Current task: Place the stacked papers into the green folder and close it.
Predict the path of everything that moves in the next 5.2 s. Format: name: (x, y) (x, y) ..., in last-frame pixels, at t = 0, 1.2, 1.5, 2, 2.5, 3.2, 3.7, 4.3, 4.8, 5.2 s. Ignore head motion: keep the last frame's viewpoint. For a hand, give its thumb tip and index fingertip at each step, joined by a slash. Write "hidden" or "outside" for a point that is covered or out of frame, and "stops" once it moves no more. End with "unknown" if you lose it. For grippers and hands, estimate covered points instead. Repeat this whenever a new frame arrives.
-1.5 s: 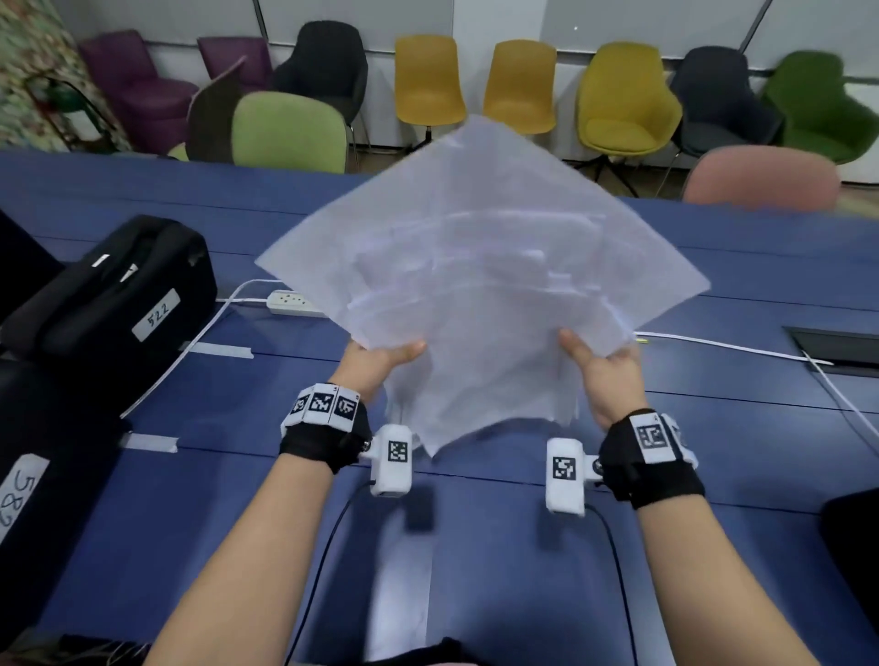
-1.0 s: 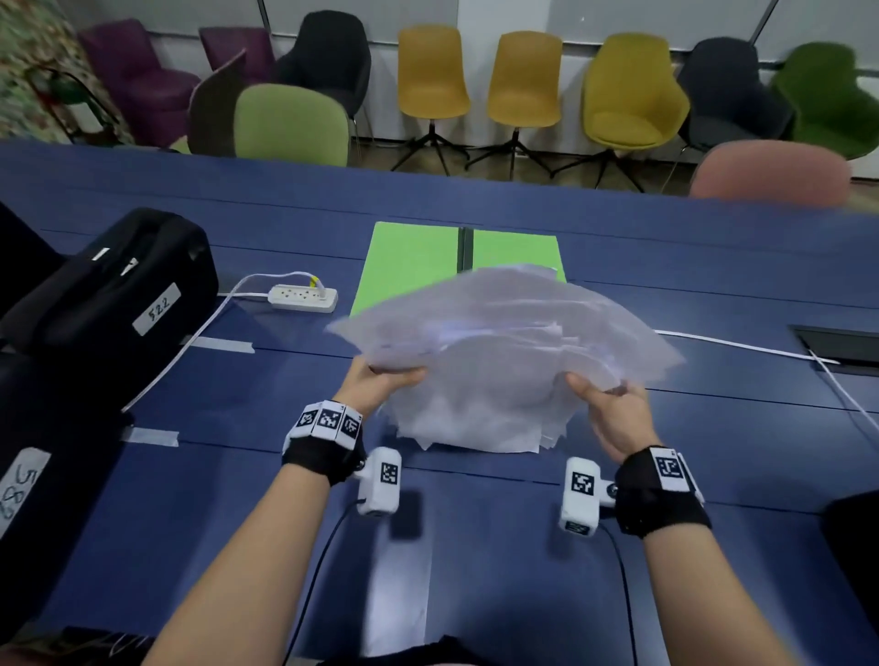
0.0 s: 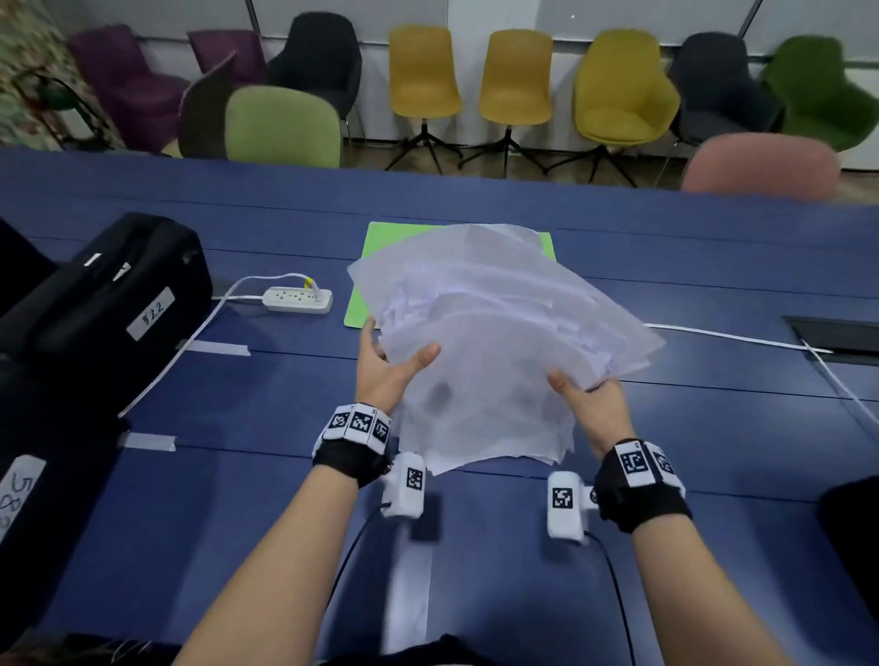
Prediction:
stack of white papers: (492, 343) (505, 367) (502, 359) (535, 286) (495, 353) (500, 380) (497, 373) (500, 405) (478, 381) (469, 366)
left hand: (443, 347)/(396, 317) (453, 335)/(427, 325) (442, 302)/(432, 307) (459, 361)/(450, 328) (434, 277)/(417, 280) (445, 292)/(422, 305) (454, 321)/(433, 303) (467, 353)/(452, 357) (394, 338)/(393, 339) (370, 357)/(372, 349)
right hand: (550, 374)/(556, 360) (566, 373)/(573, 360) (557, 385)/(568, 366) (628, 310)/(622, 338) (567, 353)/(558, 358) (544, 366)/(556, 344) (539, 361)/(547, 361) (524, 339)/(544, 351) (580, 413)/(583, 416) (567, 385)/(559, 374)

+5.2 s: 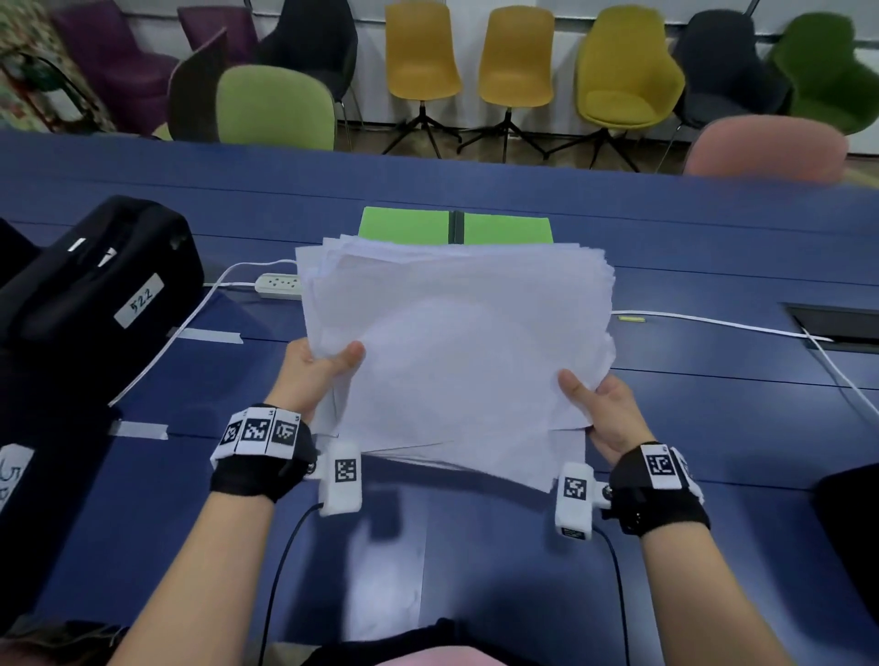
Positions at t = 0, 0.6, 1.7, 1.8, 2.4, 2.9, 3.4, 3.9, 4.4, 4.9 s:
stack of white papers: (461, 354) (494, 381) (481, 386) (481, 386) (482, 385) (490, 389) (499, 392) (500, 401) (506, 414) (480, 384)
left hand: (360, 345)/(363, 337) (401, 374)/(400, 362) (403, 340)/(388, 342) (402, 338)/(390, 344) (402, 336)/(397, 345) (409, 331)/(399, 344) (403, 318)/(396, 345) (391, 298)/(386, 333) (429, 359)/(416, 348) (398, 361)/(400, 346)
right hand: (561, 374)/(554, 362) (547, 402)/(553, 391) (586, 352)/(588, 359) (587, 356)/(587, 360) (575, 364)/(581, 368) (586, 369)/(588, 372) (571, 400)/(591, 362) (560, 414)/(562, 387) (601, 381)/(586, 380) (563, 382)/(566, 359)

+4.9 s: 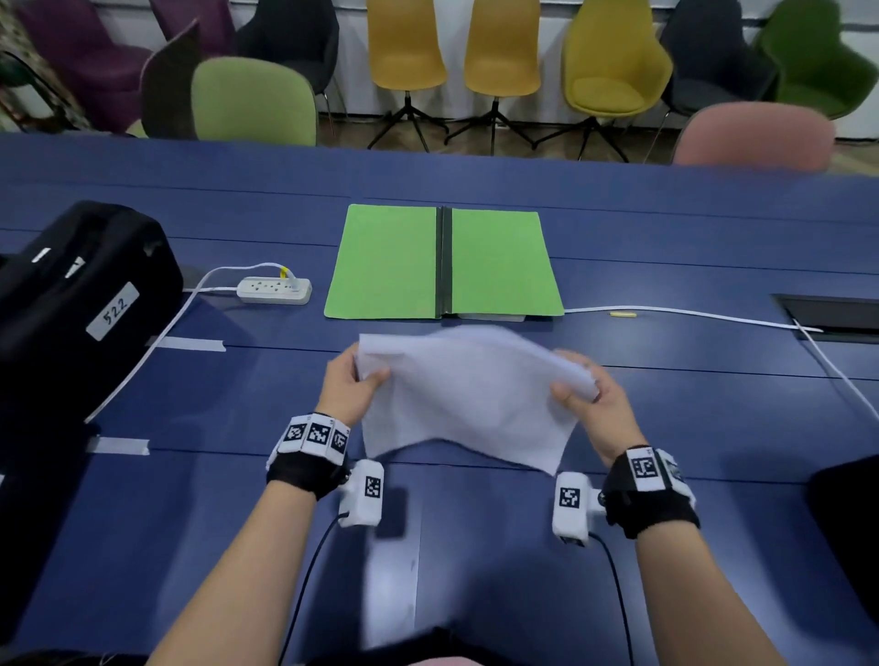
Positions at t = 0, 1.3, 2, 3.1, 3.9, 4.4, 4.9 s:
stack of white papers: (470, 391) (470, 399) (466, 411) (479, 349) (482, 383) (476, 385) (476, 399)
left hand: (385, 369)/(386, 355) (391, 355)/(382, 368) (475, 371)/(471, 349) (438, 328)/(433, 318) (431, 319)/(426, 338) (444, 307)/(423, 346) (424, 333)/(426, 356)
right hand: (555, 387)/(557, 364) (543, 374)/(555, 370) (501, 358)/(532, 368) (527, 336)/(530, 317) (569, 335)/(549, 331) (516, 360)/(522, 336) (525, 368)/(524, 374)

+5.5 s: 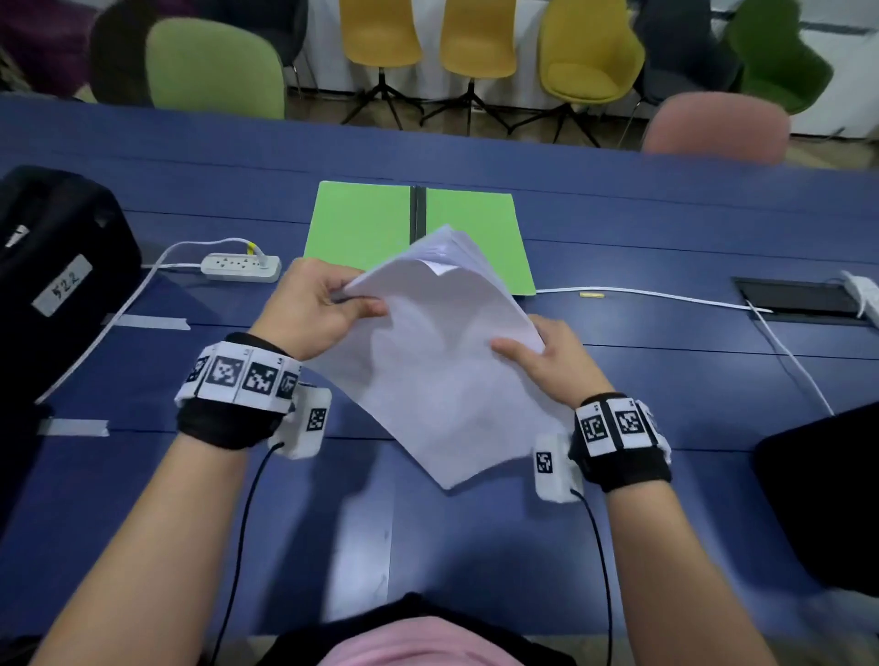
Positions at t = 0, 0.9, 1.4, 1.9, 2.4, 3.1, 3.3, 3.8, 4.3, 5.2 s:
stack of white papers: (439, 360) (421, 350) (424, 373) (452, 399) (437, 372) (452, 348) (455, 348) (465, 348) (477, 372) (436, 354)
left hand: (386, 303)/(385, 313) (330, 313)/(326, 341) (337, 321)/(314, 352) (458, 354)/(415, 362) (384, 311)/(378, 330) (404, 286)/(397, 324) (402, 286)/(395, 310) (424, 274)/(427, 307) (456, 338)/(439, 326) (350, 351)/(345, 341)
right hand: (491, 338)/(502, 351) (503, 357)/(504, 351) (496, 373)/(494, 370) (477, 314)/(472, 315) (532, 322)/(538, 341) (506, 303)/(497, 322) (514, 295)/(516, 329) (512, 300)/(507, 293) (507, 313)/(508, 330) (529, 352)/(527, 346)

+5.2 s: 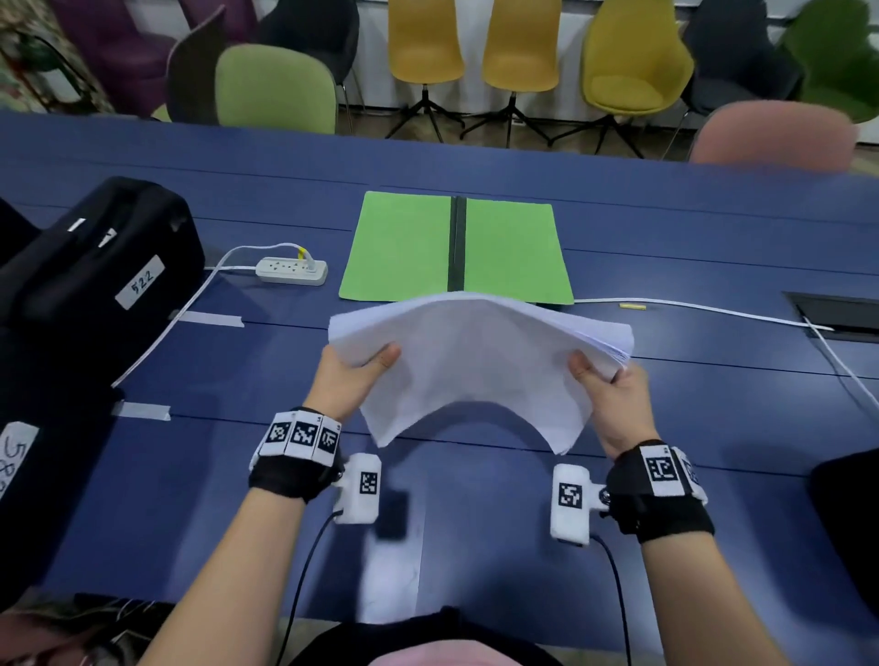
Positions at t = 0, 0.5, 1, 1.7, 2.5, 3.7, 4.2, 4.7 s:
stack of white papers: (477, 354) (463, 391) (483, 399) (477, 388) (486, 349) (432, 401) (421, 401) (342, 354)
green folder: (457, 249) (457, 249) (457, 249) (457, 249) (457, 249) (454, 244) (451, 251) (457, 336)
left hand: (394, 349)/(390, 339) (394, 347)/(389, 361) (491, 346)/(470, 341) (441, 366)/(441, 350) (439, 300)/(418, 331) (372, 442)/(376, 442) (355, 449)/(363, 448) (269, 429)/(277, 434)
right hand: (569, 356)/(567, 350) (544, 377)/(544, 389) (503, 375)/(507, 377) (514, 389)/(520, 372) (538, 311)/(541, 308) (560, 298)/(561, 289) (551, 307)/(555, 294) (565, 451)/(567, 441)

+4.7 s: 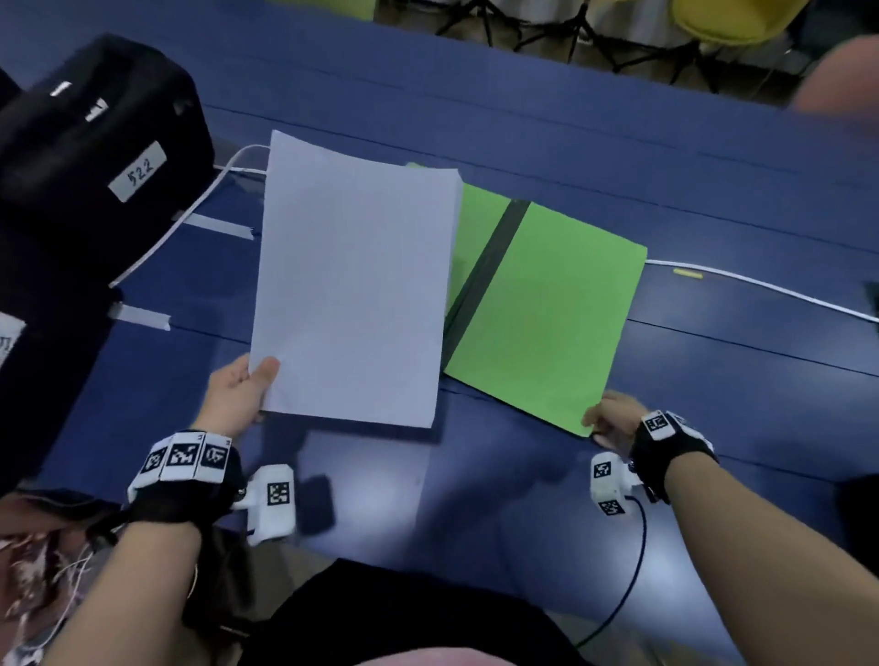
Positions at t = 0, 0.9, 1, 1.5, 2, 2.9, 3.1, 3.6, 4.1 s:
stack of white papers: (357, 286) (447, 336) (465, 344) (518, 381) (497, 396) hidden hidden hidden hidden
green folder: (488, 282) (416, 397) (410, 395) (420, 388) (421, 388) (507, 396) (506, 405) (475, 398) (380, 376)
left hand: (270, 357)/(279, 364) (359, 376)/(361, 380) (375, 380)/(380, 381) (300, 397)/(271, 382) (292, 413)/(255, 389) (431, 388)/(435, 389) (429, 411)/(418, 392) (397, 403)/(403, 398) (290, 389)/(299, 373)
right hand: (585, 423)/(590, 412) (548, 438)/(579, 455) (536, 381)/(535, 394) (557, 414)/(567, 397) (535, 421)/(549, 410) (555, 398)/(572, 364) (586, 438)/(594, 413) (551, 437)/(554, 434) (446, 428)/(445, 412)

